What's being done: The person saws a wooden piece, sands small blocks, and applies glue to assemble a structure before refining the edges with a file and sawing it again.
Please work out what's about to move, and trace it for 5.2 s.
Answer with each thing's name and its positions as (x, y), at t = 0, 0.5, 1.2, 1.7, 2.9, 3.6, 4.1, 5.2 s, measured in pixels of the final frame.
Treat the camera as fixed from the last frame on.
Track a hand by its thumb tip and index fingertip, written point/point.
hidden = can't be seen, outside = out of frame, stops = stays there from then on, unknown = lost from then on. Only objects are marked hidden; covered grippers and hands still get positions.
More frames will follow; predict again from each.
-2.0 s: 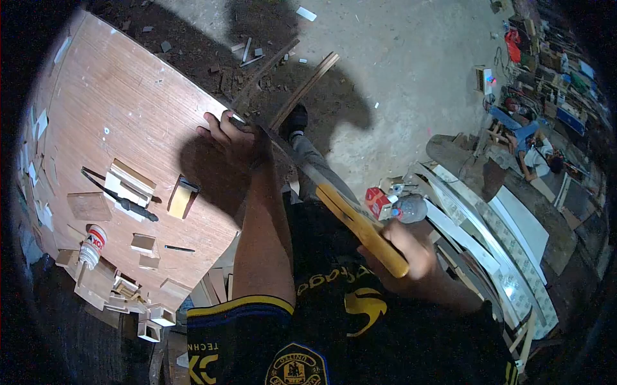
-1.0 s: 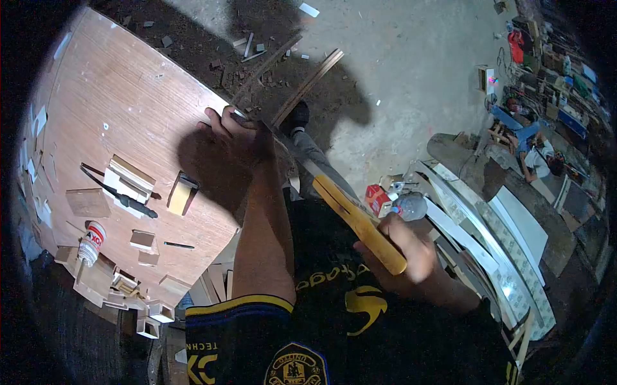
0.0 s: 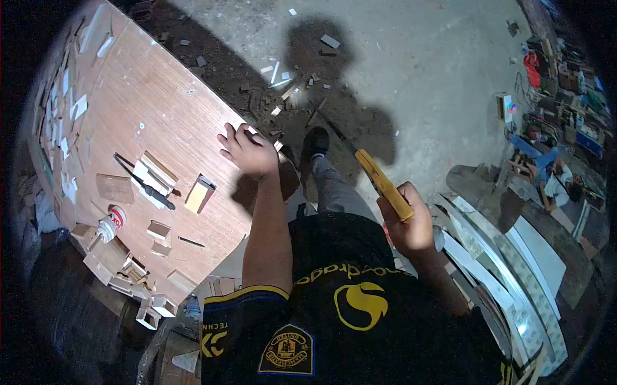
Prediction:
hand saw with yellow handle: (359, 154) (267, 132) (197, 135) stops
long thin wood strips: (316, 111) (316, 111) (316, 111) (316, 111) (319, 108) (360, 101) (239, 213) (160, 246)
short wood strips: (276, 147) (260, 165) (233, 194) (264, 138) hidden (282, 140) (227, 280) (191, 328)
yellow sanding block: (200, 193) (200, 193) (200, 193) (200, 193) (200, 193) (200, 193) (200, 193) (186, 217)
left hand: (250, 137)/(244, 126) (266, 174)/(253, 164) (240, 201)/(243, 194) (268, 141)/(262, 136) (257, 167)/(248, 166) (289, 135)/(278, 144) (212, 280)/(226, 268) (185, 330)/(192, 320)
right hand: (379, 203)/(392, 201) (325, 190)/(321, 176) (243, 169)/(241, 164) (328, 112)/(324, 102) (316, 110)/(319, 107) (370, 106)/(373, 103) (233, 177)/(238, 168) (191, 238)/(174, 225)

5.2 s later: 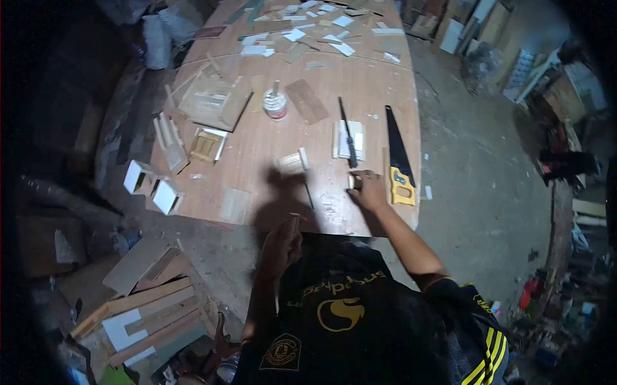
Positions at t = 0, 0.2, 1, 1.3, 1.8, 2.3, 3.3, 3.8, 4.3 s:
short wood strips: (293, 229) (288, 216) (289, 187) (291, 197) (291, 213) (297, 227) (309, 234) (301, 192) (310, 180)
yellow sanding block: (360, 180) (362, 182) (321, 172) (316, 155) (321, 174) (320, 194) (340, 201) (387, 158) (313, 198)
left hand: (292, 222)/(305, 224) (278, 211)/(296, 214) (278, 192)/(295, 204) (276, 199)/(295, 206) (276, 218)/(291, 210) (283, 234)/(293, 226) (309, 237)/(308, 228) (313, 199)/(306, 184) (298, 191)/(314, 184)
right hand: (351, 191)/(356, 172) (362, 191)/(360, 171) (320, 181)/(330, 137) (316, 172)/(319, 133) (322, 194)/(324, 148) (316, 223)/(319, 173) (342, 222)/(343, 175) (391, 162)/(399, 128) (337, 196)/(327, 171)

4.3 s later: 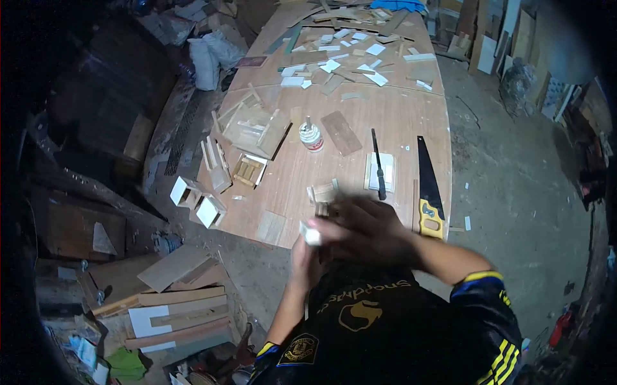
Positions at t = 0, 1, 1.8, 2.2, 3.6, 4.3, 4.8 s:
short wood strips: (321, 214) (298, 219) (280, 217) (256, 220) (217, 241) (218, 236) (257, 230)
yellow sanding block: (330, 229) (352, 197) (340, 202) (292, 223) (260, 214) (277, 201) (324, 220)
left hand: (308, 223)/(326, 218) (291, 224)/(284, 213) (262, 233)/(291, 214) (257, 240)/(266, 216) (210, 246)/(222, 236) (216, 238)/(224, 236) (258, 233)/(256, 227)
right hand: (341, 230)/(333, 207) (348, 202)/(351, 173) (327, 205)/(333, 184) (287, 251)/(281, 238) (250, 232)/(236, 188) (272, 206)/(262, 183) (324, 227)/(326, 202)

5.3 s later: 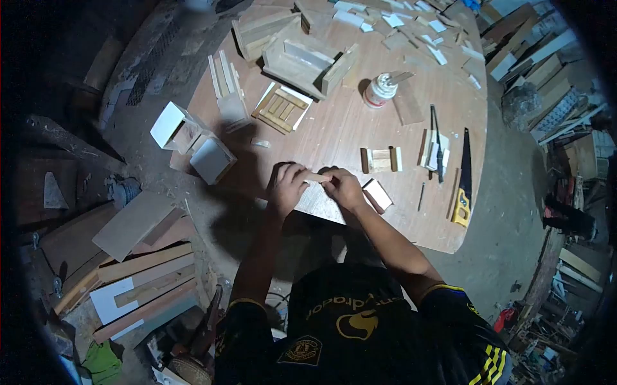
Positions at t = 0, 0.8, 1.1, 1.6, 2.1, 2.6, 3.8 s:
short wood strips: (317, 178) (315, 175) (314, 174) (315, 174) (315, 174) (315, 173) (323, 163)
left hand: (307, 183)/(307, 172) (296, 172)/(297, 163) (297, 170)/(299, 163) (296, 169)/(300, 162) (294, 170)/(300, 163) (294, 169)/(300, 163) (316, 190)/(310, 169)
right hand: (325, 183)/(326, 174) (325, 184)/(328, 175) (329, 185)/(332, 175) (331, 185)/(333, 176) (332, 185)/(333, 176) (333, 183)/(334, 175) (342, 186)/(346, 175)

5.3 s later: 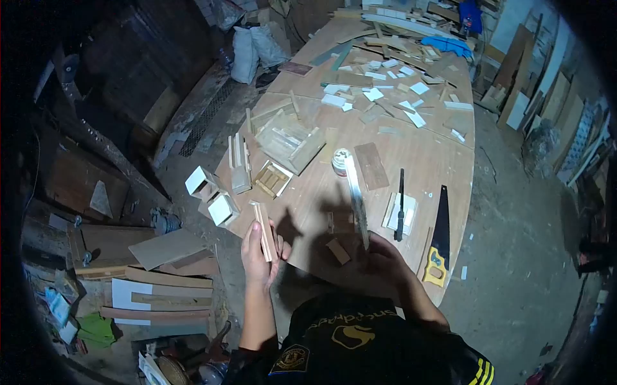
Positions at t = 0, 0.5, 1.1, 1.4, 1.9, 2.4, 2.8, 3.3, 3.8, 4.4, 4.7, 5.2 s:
short wood strips: (264, 231) (272, 246) (187, 275) (187, 274) (193, 278) (195, 271) (193, 267) (189, 264) (187, 263) (183, 268) (187, 268) (188, 266)
flat glue spreader stick: (358, 202) (304, 211) (238, 248) (241, 268) (251, 265) (254, 282) (246, 255) (242, 259) (241, 263) (241, 277) (240, 258) (240, 253)
left hand: (252, 223)/(271, 224) (250, 236)/(276, 237) (173, 268)/(190, 277) (179, 282)/(179, 266) (179, 273)/(191, 268) (188, 280)/(199, 257) (178, 259)/(192, 263) (177, 255)/(189, 267) (175, 257)/(190, 266) (171, 258)/(186, 274) (172, 259)/(187, 269) (175, 255)/(187, 270)
right hand: (363, 251)/(356, 240) (338, 257)/(324, 251) (271, 267)/(263, 259) (270, 279)/(259, 265) (283, 276)/(273, 261) (283, 285)/(271, 272) (279, 267)/(267, 253) (271, 268)/(258, 255) (272, 272)/(259, 267) (274, 291)/(256, 279) (279, 275)/(259, 264) (275, 267)/(256, 256)

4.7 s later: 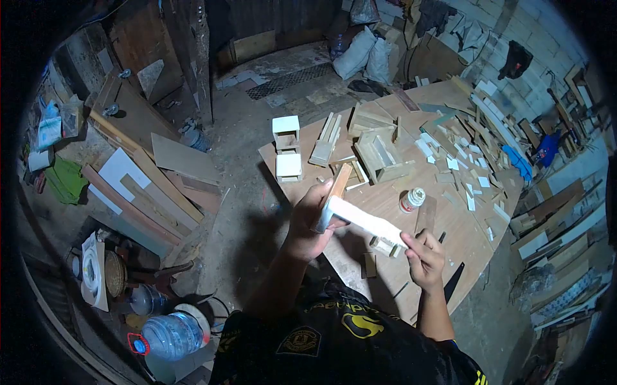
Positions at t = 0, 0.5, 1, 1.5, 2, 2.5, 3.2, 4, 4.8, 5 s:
flat glue spreader stick: (368, 221) (375, 217) (366, 227) (384, 201) (389, 205) (383, 210) (394, 205) (382, 215) (377, 221) (385, 198)
left hand: (318, 179)/(331, 199) (320, 177)/(328, 200) (323, 180)/(334, 195) (331, 185)/(335, 208) (332, 185)/(331, 210) (333, 187)/(330, 214) (333, 189)/(335, 211) (332, 183)/(338, 203) (319, 181)/(329, 196) (328, 188)/(335, 208)
right hand: (402, 253)/(403, 235) (406, 244)/(409, 227) (400, 248)/(398, 234) (411, 236)/(414, 220) (416, 239)/(423, 220) (407, 243)/(414, 227) (415, 236)/(420, 222) (410, 237)/(408, 224) (408, 235)/(408, 218) (410, 227)/(410, 212)

